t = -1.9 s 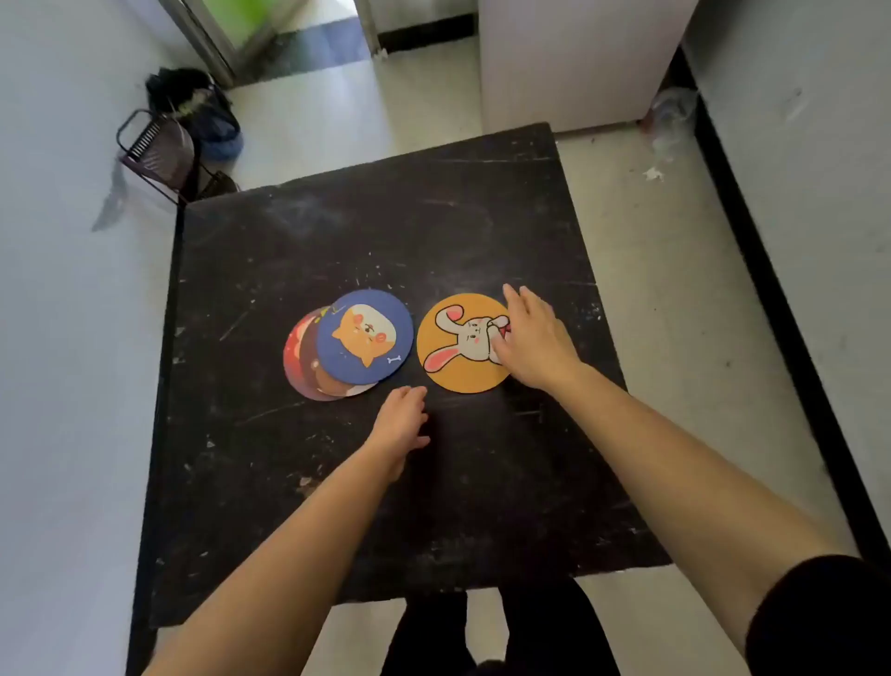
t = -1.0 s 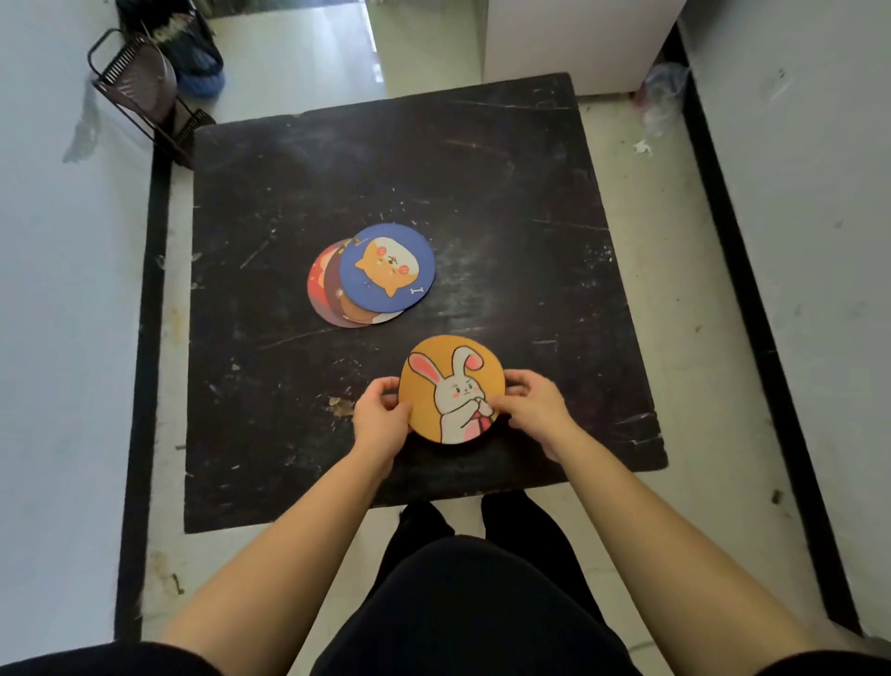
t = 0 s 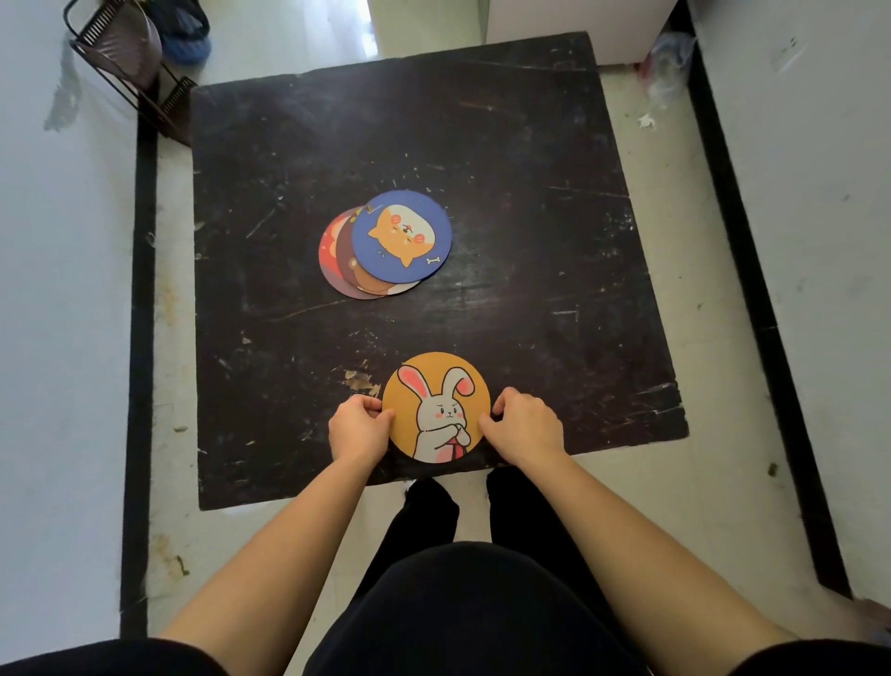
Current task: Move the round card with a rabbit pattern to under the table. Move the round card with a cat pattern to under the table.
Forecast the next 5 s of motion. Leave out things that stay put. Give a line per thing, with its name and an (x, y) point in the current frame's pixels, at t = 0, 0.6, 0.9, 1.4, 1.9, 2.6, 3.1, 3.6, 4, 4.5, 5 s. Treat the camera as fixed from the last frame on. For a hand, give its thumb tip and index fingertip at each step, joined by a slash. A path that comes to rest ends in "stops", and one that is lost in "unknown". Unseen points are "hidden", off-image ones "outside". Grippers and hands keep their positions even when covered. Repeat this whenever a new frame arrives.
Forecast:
blue round cat card: (401, 236) (401, 236) (401, 236) (401, 236) (401, 236) (401, 236) (401, 236) (406, 230) (478, 212) (575, 228) (576, 231)
left hand: (388, 407)/(377, 404) (414, 161)/(359, 72) outside outside outside (546, 113)/(478, 134) (451, 225)/(436, 263) (445, 254)/(440, 274) (506, 244)/(492, 267) (589, 268)/(576, 278) (586, 275)/(577, 284)
right hand: (481, 412)/(497, 413) (602, 164)/(694, 67) outside outside outside outside (413, 148)/(372, 138) (406, 189)/(396, 197) (485, 168)/(481, 175) (574, 181)/(576, 188) (578, 183)/(588, 186)

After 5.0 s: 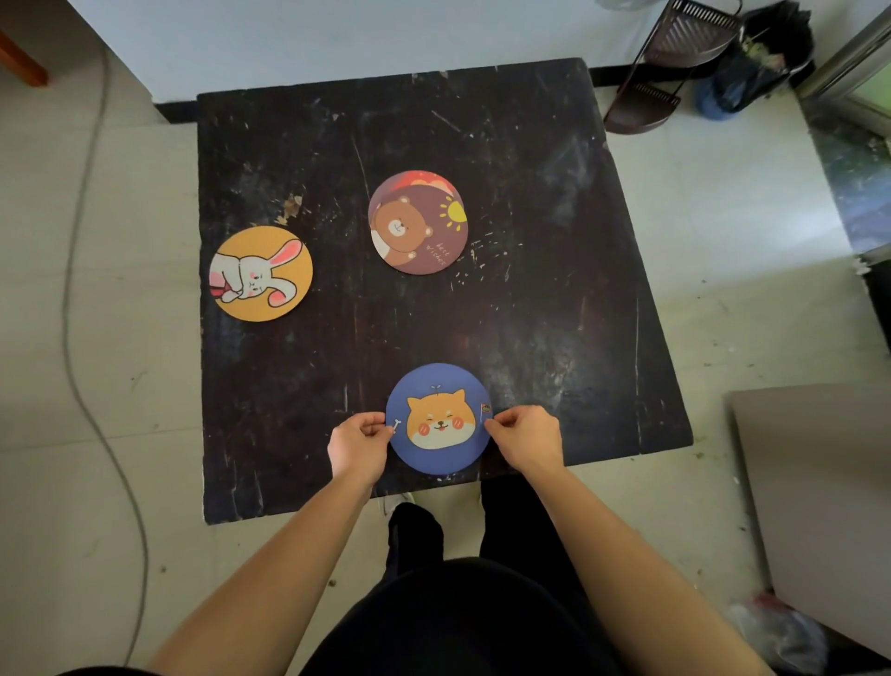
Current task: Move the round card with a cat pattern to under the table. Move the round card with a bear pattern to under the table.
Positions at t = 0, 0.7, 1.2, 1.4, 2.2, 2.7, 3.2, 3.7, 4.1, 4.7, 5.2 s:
brown round card with bear and sun: (418, 229) (418, 229) (418, 229) (418, 229) (418, 229) (418, 229) (418, 229) (418, 229) (418, 229) (425, 211) (512, 159)
left hand: (388, 426)/(382, 419) (365, 303)/(339, 269) unknown
right hand: (490, 420)/(489, 433) (534, 288)/(552, 266) unknown

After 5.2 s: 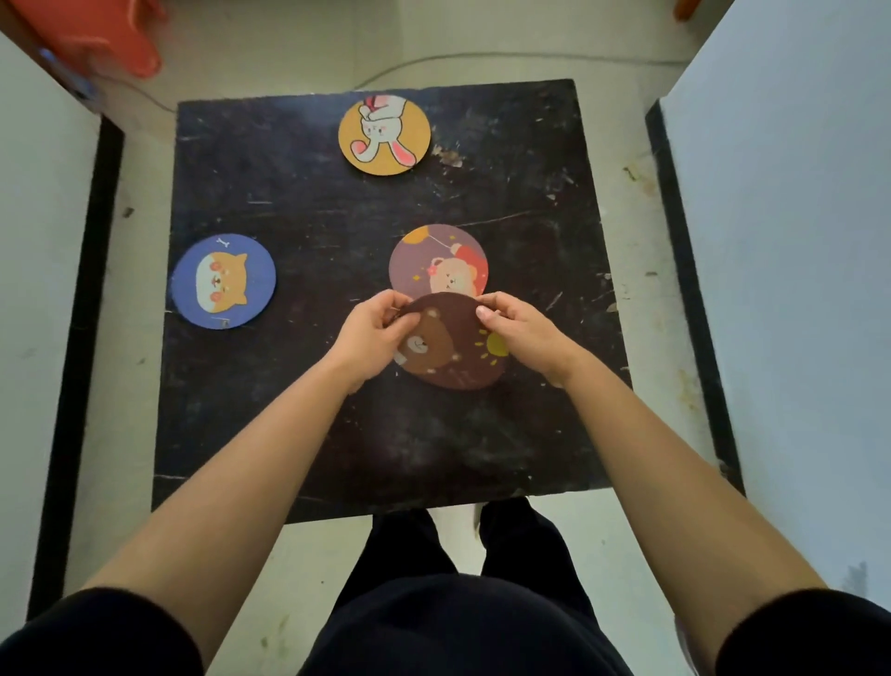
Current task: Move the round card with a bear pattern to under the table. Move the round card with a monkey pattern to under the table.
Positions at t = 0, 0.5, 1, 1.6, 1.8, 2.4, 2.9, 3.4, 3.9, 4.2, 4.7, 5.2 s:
brown round card with bear and sun: (450, 342) (419, 422) (411, 436) stops
mauve round card with red-dressed animal and balloon: (439, 266) (439, 266) (439, 266) (439, 266) (439, 266) (439, 266) (439, 266) (439, 266) (439, 266) (439, 266) (460, 261) (530, 245)
left hand: (415, 313)/(419, 311) (379, 434)/(376, 432) (370, 450)/(361, 452) (342, 245)/(290, 184) (360, 96)/outside (752, 160)/(722, 33) outside/(860, 67) (676, 106)/(610, 80) (492, 230)/(442, 247) (460, 280)/(448, 322) (472, 287)/(480, 280) (552, 285)/(553, 282)
right hand: (477, 307)/(465, 311) (460, 412)/(462, 395) (459, 423)/(464, 405) (501, 229)/(536, 169) (610, 58)/outside outside outside (788, 5)/outside (509, 92)/(477, 41) (439, 201)/(394, 173) (445, 224)/(436, 230) (521, 200)/(509, 203)

